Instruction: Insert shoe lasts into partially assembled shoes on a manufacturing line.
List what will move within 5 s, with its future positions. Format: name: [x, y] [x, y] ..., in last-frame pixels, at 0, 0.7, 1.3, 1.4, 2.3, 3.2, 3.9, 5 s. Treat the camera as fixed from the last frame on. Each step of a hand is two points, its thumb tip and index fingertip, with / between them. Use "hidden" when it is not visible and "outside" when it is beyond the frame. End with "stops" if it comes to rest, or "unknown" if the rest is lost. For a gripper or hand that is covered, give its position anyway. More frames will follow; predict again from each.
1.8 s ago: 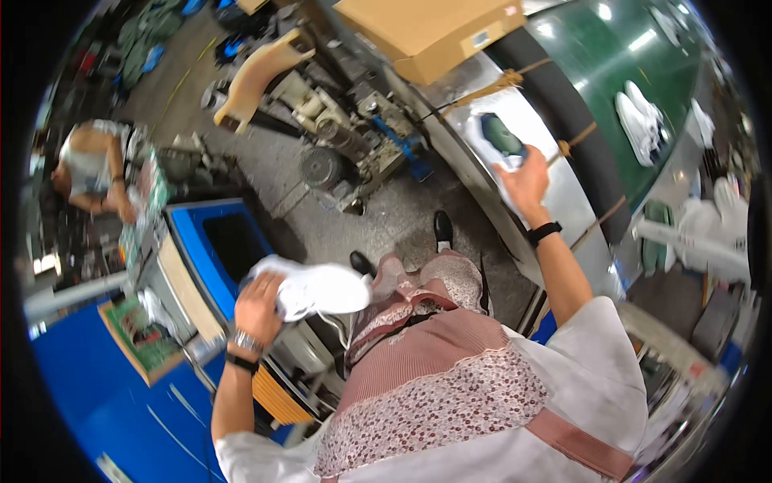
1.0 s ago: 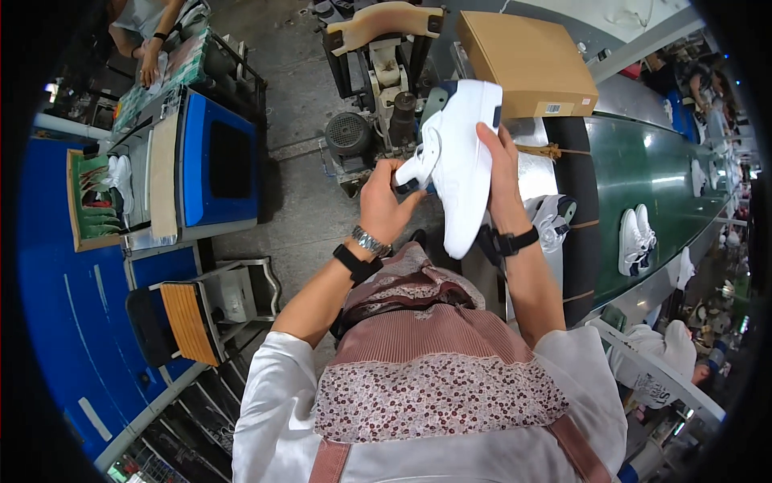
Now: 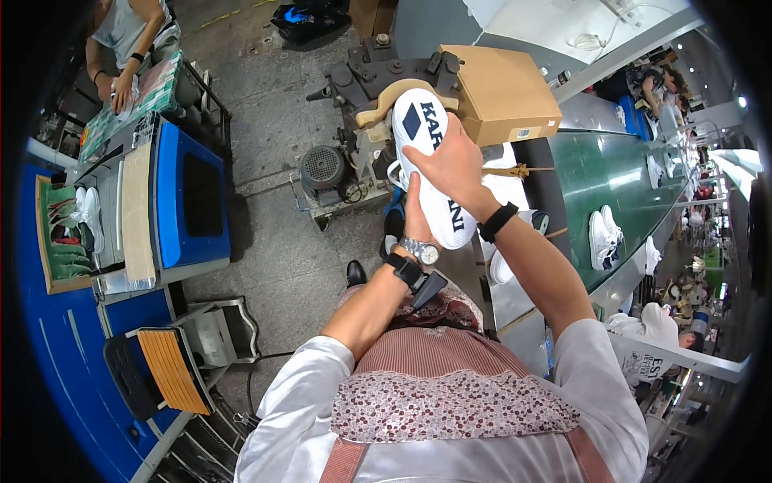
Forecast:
white sneaker with navy trim: [431, 167] [434, 185] [351, 306] [359, 286] [515, 185] stops
white sneaker with navy trim: [509, 251] [509, 251] [509, 251] [509, 251] [514, 241] [511, 229] [429, 154] [443, 179]
green plastic shoe last: hidden hidden [416, 165] [431, 174] [543, 276] [534, 294] stops
green plastic shoe last: [539, 221] [539, 221] [539, 221] [539, 221] [537, 223] [497, 187] hidden hidden
left hand: [408, 170]/[445, 160] [415, 196]/[443, 193] [320, 320]/[314, 310] [335, 300]/[325, 295] [511, 253]/[496, 226] [502, 248]/[490, 216] [402, 145]/[430, 137] [410, 177]/[446, 171]
right hand: [410, 151]/[444, 119] [429, 174]/[471, 142] [450, 157]/[410, 156] [474, 167]/[428, 164] [535, 294]/[556, 285] [528, 225]/[498, 205] [403, 143]/[431, 85] [425, 175]/[470, 124]

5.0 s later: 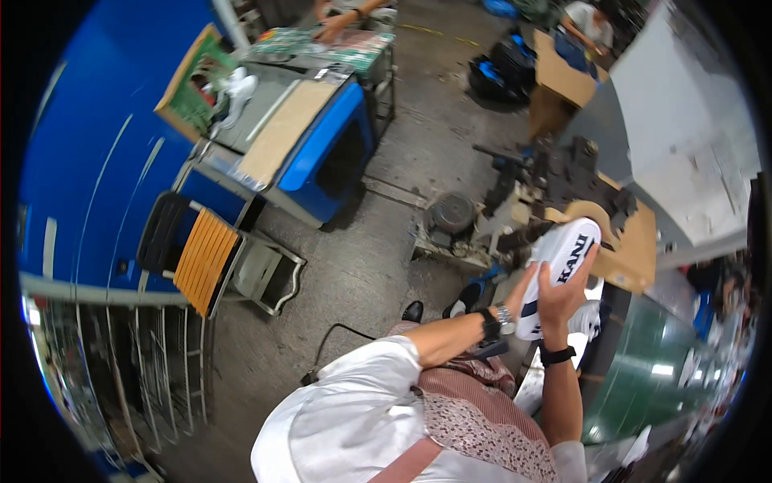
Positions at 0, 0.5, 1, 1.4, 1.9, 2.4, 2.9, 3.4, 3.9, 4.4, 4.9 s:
white sneaker with navy trim: [590, 316] [590, 316] [590, 316] [590, 316] [601, 333] [631, 397] [630, 399] [625, 403] [615, 401] stops
white sneaker with navy trim: [558, 275] [458, 320] [576, 355] [569, 327] [584, 358] [627, 395] [636, 399] [632, 396] [605, 391] stops
green plastic shoe last: [548, 415] [548, 415] [548, 415] [548, 415] [548, 415] [548, 415] [548, 415] [548, 415] [519, 427] [506, 429] [437, 467]
green plastic shoe last: hidden [562, 253] [609, 396] [558, 427] [583, 438] [583, 438] [583, 438] [583, 438] [537, 424] [524, 414] outside
left hand: [531, 261]/[555, 273] [402, 300]/[416, 290] [547, 338]/[554, 318] [570, 321]/[578, 287] [576, 341]/[587, 328] [610, 373]/[619, 376] [622, 378]/[629, 385] [618, 388]/[625, 392] [572, 408]/[584, 407] [522, 414]/[522, 395] [458, 482]/[464, 481]
right hand: [547, 265]/[599, 245] [553, 235]/[530, 221] [577, 402]/[599, 409] [538, 423]/[554, 423] [574, 424]/[581, 426] [625, 408]/[633, 414] [637, 420]/[637, 424] [605, 429]/[604, 435] [531, 391]/[538, 391] [514, 391]/[493, 421] [438, 467]/[427, 473]

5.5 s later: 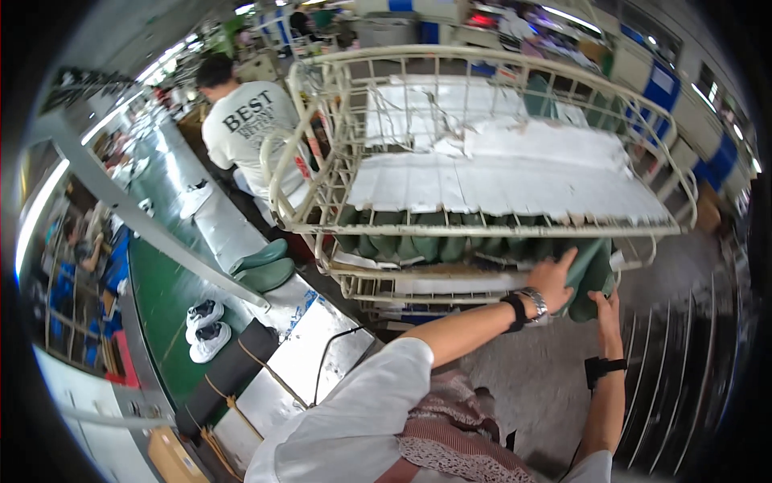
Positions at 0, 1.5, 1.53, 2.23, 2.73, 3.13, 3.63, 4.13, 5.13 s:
right hand: [594, 289]/[598, 270] [432, 461]/[419, 454] [437, 460]/[424, 452] [462, 435]/[462, 424] outside outside outside outside outside

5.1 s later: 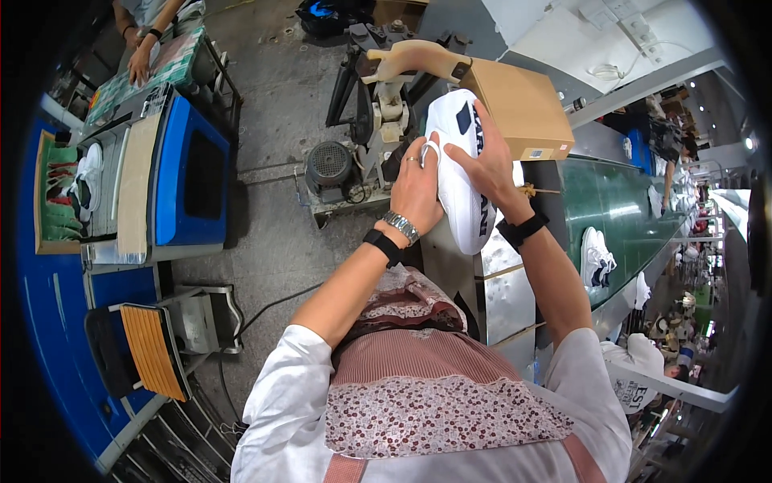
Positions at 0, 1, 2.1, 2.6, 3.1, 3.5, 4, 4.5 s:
white sneaker with navy trim: [461, 169] [427, 175] [329, 275] [463, 247] [550, 264] [537, 234] [511, 227] [524, 229]
white sneaker with navy trim: hidden hidden hidden hidden hidden [139, 114] [139, 114] [160, 116]
green plastic shoe last: hidden hidden [452, 184] [512, 294] [523, 306] [535, 317] stops
left hand: [430, 189]/[431, 138] [394, 163]/[425, 167] [310, 286]/[305, 269] [439, 261]/[439, 229] [506, 278]/[498, 250] [498, 243]/[499, 204] [173, 163]/[156, 168] [134, 119]/[128, 133]
right hand: [448, 147]/[479, 101] [418, 168]/[456, 122] [461, 171]/[418, 171] [502, 291]/[507, 285] [550, 272]/[547, 263] [557, 242]/[549, 236] [536, 258]/[549, 253] [443, 334]/[457, 330]

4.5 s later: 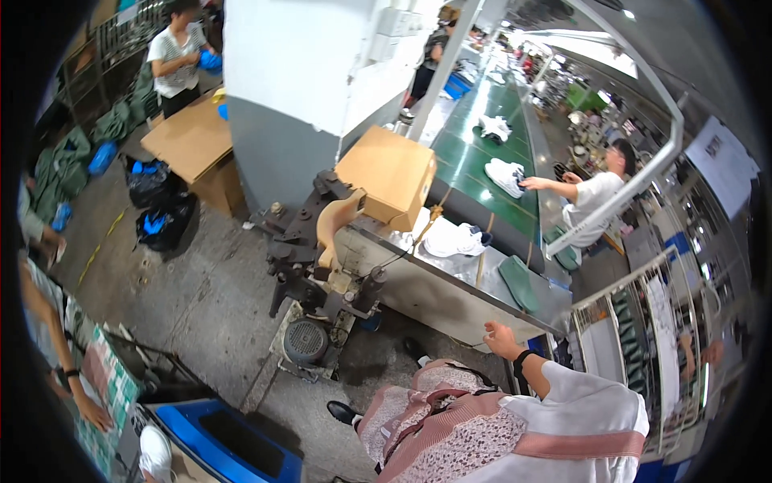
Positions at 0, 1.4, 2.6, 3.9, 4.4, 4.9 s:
white sneaker with navy trim: [455, 239] [455, 239] [455, 239] [455, 239] [439, 241] [492, 213]
white sneaker with navy trim: [154, 453] [419, 279] [406, 280] [454, 304] [445, 274] [483, 253]
green plastic shoe last: hidden [406, 267] hidden [512, 216] [525, 275] [552, 248]
left hand: [143, 474]/outside [389, 300]/[377, 296] [383, 297]/[390, 268] [458, 318]/[425, 300] [448, 280]/[430, 256] [481, 248]/[473, 230]
right hand: [485, 337]/[486, 326] [413, 263]/[398, 225] [395, 294]/[385, 236] [500, 258]/[496, 228] [510, 294]/[517, 279] [511, 224]/[510, 215]

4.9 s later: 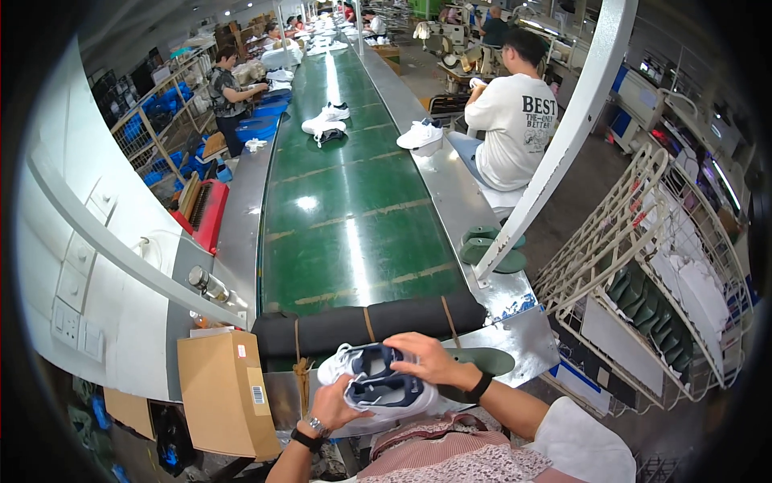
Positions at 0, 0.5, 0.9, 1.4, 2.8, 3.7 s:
white sneaker with navy trim: [358, 362] [382, 331] [403, 309] [413, 257] stops
white sneaker with navy trim: [388, 395] [408, 374] [411, 345] [407, 286] stops
green plastic shoe last: hidden hidden hidden [441, 377] [589, 452] [673, 386]
green plastic shoe last: [482, 361] [482, 361] [482, 361] [479, 359] [613, 425] [679, 376]
left hand: [375, 413]/[356, 382] [383, 383]/[378, 345] [392, 352]/[389, 317] [383, 202]/[404, 208] [598, 440]/[607, 409] [674, 389]/[689, 366]
right hand: [394, 367]/[388, 343] [417, 340]/[418, 321] [439, 341]/[441, 330] [434, 385]/[437, 360] [582, 461]/[589, 446] [687, 375]/[682, 378]

